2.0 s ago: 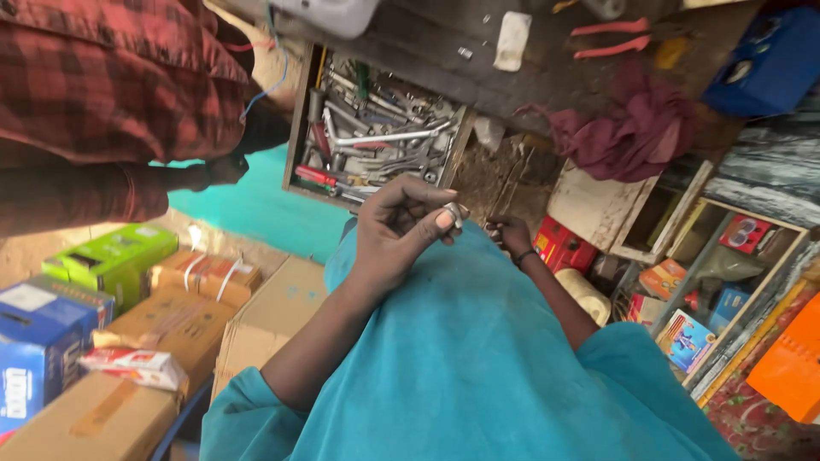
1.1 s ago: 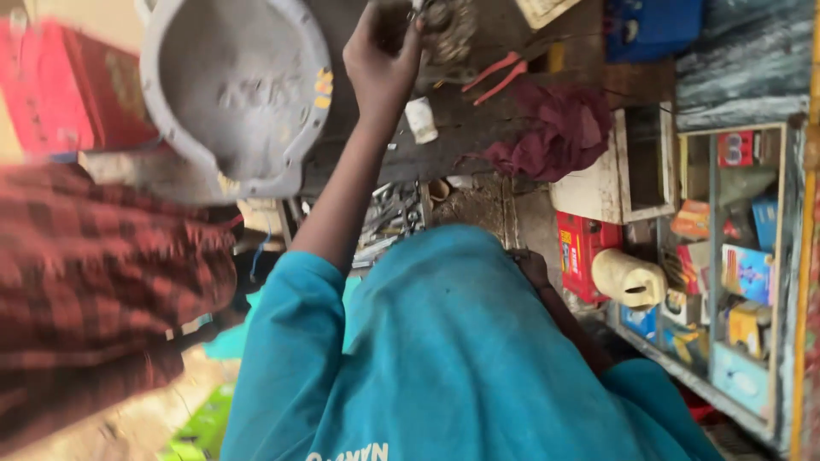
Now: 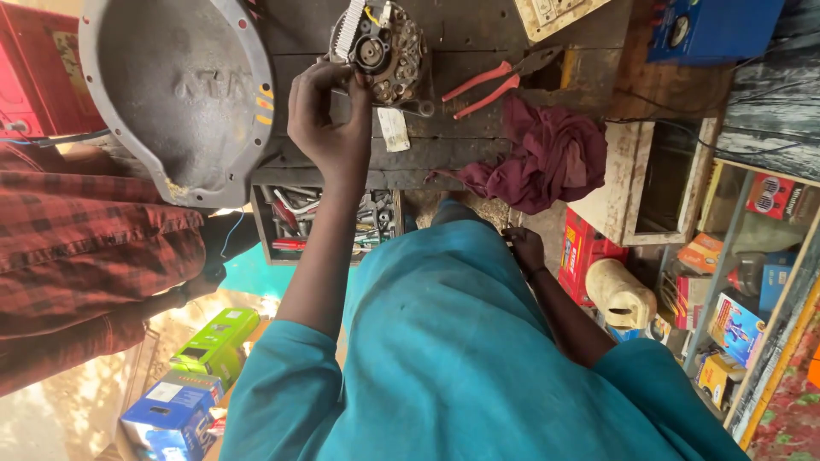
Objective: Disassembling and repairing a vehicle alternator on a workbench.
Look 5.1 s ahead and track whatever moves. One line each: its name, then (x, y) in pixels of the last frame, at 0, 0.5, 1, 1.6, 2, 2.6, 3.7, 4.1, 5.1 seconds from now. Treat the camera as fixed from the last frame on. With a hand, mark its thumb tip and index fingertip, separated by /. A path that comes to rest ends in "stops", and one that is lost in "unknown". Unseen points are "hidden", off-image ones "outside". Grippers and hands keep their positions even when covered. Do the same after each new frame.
vehicle alternator: (384, 54) (381, 57) (371, 61) (358, 76) (340, 90) (333, 103) (366, 90) (347, 87) (364, 84)
metal T-handle wrench: (506, 238) (515, 238) (523, 239) (440, 148) (332, 72) (322, 59) (303, 53) (320, 15) hidden
left hand: (356, 74)/(345, 67) (355, 71)/(346, 71) (345, 71)/(329, 55) (337, 83)/(315, 70) (330, 90)/(308, 71) (335, 104)/(311, 77) (359, 129)/(342, 21) (338, 130)/(304, 54) (386, 111)/(331, 55)
right hand: (513, 235)/(502, 230) (521, 233)/(510, 228) (528, 233)/(517, 229) (446, 158)/(445, 149) (336, 76)/(346, 63) (336, 78)/(351, 67) (297, 101)/(317, 65) (283, 61)/(315, 33) (292, 46)/(282, 45)

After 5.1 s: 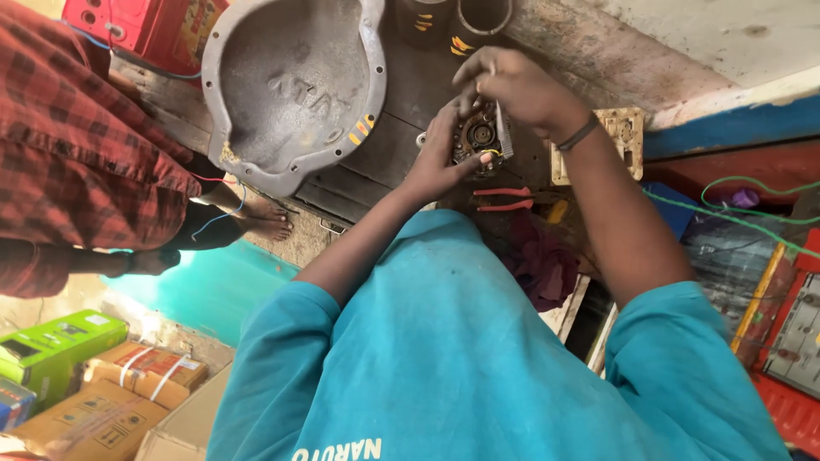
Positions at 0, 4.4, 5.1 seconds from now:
vehicle alternator: (479, 134) (426, 98) (428, 126)
left hand: (486, 160)/(466, 105) (357, 397)/(357, 397) (366, 447)/(372, 452)
right hand: (473, 83)/(462, 79) (439, 34)/(450, 38) (433, 74)/(450, 74)

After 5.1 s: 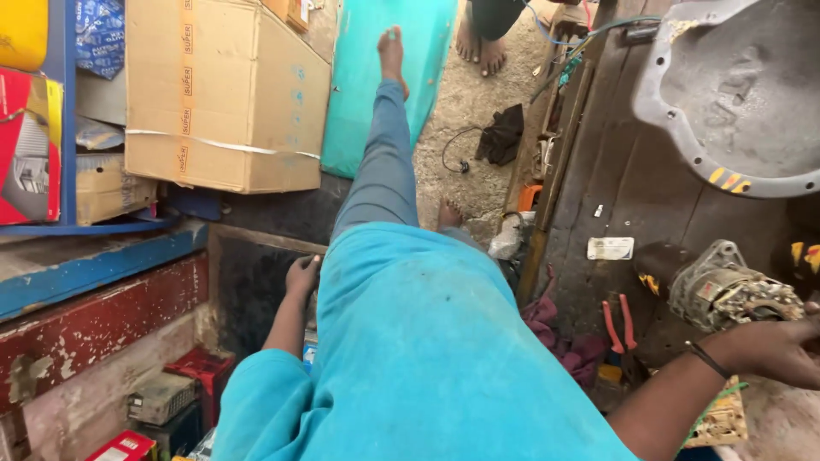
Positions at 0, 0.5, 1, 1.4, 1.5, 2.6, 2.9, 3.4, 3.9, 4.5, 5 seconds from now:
vehicle alternator: (733, 292) (717, 307) (809, 400) outside outside outside outside outside outside outside outside
left hand: (317, 249)/(312, 252) (329, 215)/(325, 213) (617, 188)/(628, 180) (815, 452)/outside outside outside outside outside outside outside outside
right hand: outside (814, 330)/(809, 342) outside outside outside outside outside outside outside outside outside

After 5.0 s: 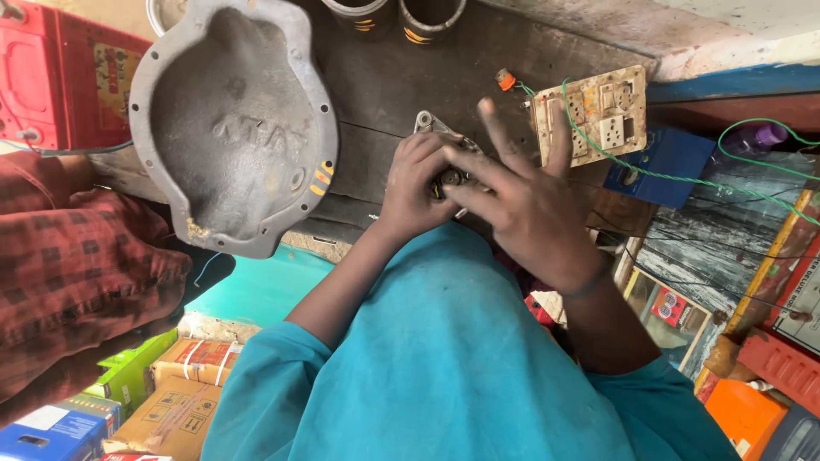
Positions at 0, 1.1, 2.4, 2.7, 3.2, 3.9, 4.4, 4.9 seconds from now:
vehicle alternator: (446, 160) (443, 167) (442, 166) (440, 167) (435, 166) (435, 154) (448, 139) (434, 146)
metal T-handle wrench: (493, 166) (495, 174) (482, 169) (478, 167) (467, 164) (475, 153) (502, 125) (435, 111)
left hand: (469, 192)/(458, 158) (470, 184)/(470, 161) (470, 177)/(470, 159) (461, 178)/(462, 161) (462, 174)/(454, 155) (461, 175)/(448, 146) (460, 148)/(457, 131) (410, 133)/(414, 122)
right hand: (467, 201)/(441, 192) (470, 172)/(485, 165) (455, 181)/(458, 169) (453, 179)/(455, 152) (452, 179)/(448, 155) (463, 157)/(459, 147) (484, 132)/(486, 119) (465, 152)/(462, 136)

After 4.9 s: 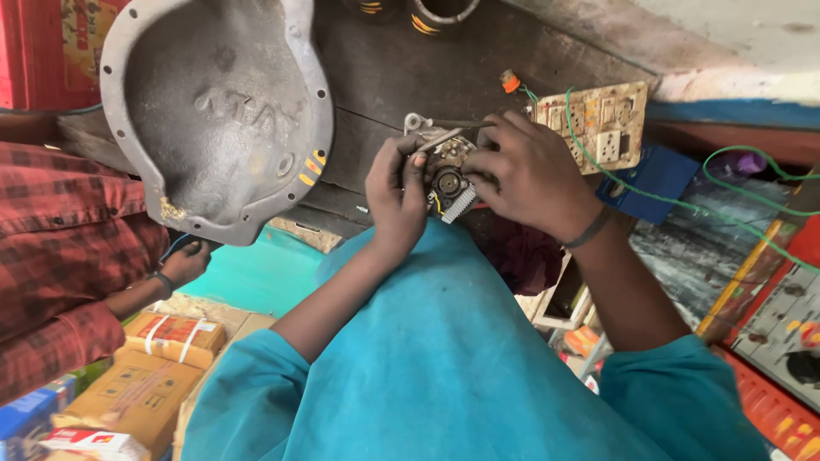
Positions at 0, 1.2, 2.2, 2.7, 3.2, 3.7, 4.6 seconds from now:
vehicle alternator: (445, 170) (444, 178) (458, 186) (449, 189) (451, 191) (448, 179) (449, 184)
metal T-handle wrench: (448, 134) (452, 130) (502, 124) (452, 143) (409, 175) (432, 173) (443, 148)
left hand: (420, 154)/(425, 143) (419, 148)/(421, 142) (454, 130)/(458, 115) (414, 160)/(416, 152) (378, 200)/(380, 192) (404, 200)/(411, 190) (416, 168)/(421, 162)
right hand: (475, 179)/(474, 164) (477, 193)/(476, 180) (475, 226)/(479, 217) (468, 221)/(470, 207) (467, 212)/(471, 206) (477, 198)/(480, 187) (468, 200)/(473, 189)

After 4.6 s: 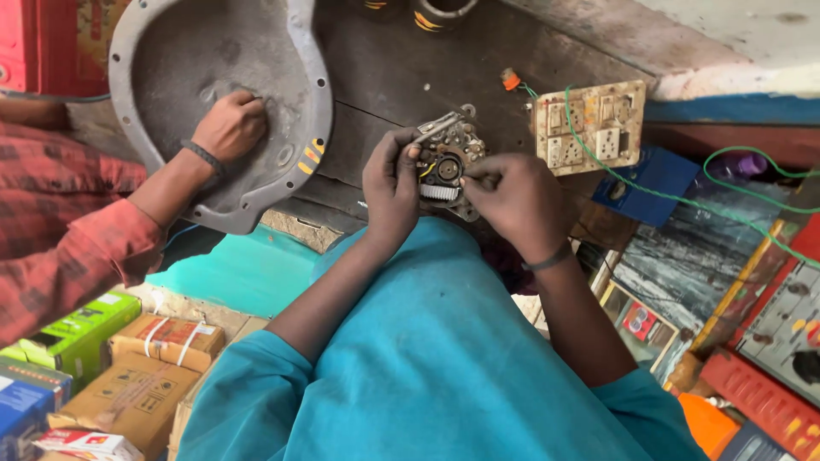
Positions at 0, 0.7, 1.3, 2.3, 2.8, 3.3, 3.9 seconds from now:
vehicle alternator: (448, 161) (440, 156) (437, 156) (443, 159) (428, 145) stops
metal T-handle wrench: (443, 124) (430, 119) (431, 121) (451, 125) (479, 163) (481, 174) (459, 173)
left hand: (416, 144)/(421, 140) (401, 145)/(409, 140) (401, 146)/(410, 141) (410, 152)/(417, 145) (458, 178)/(460, 160) (456, 184)/(457, 154) (457, 185)/(453, 160)

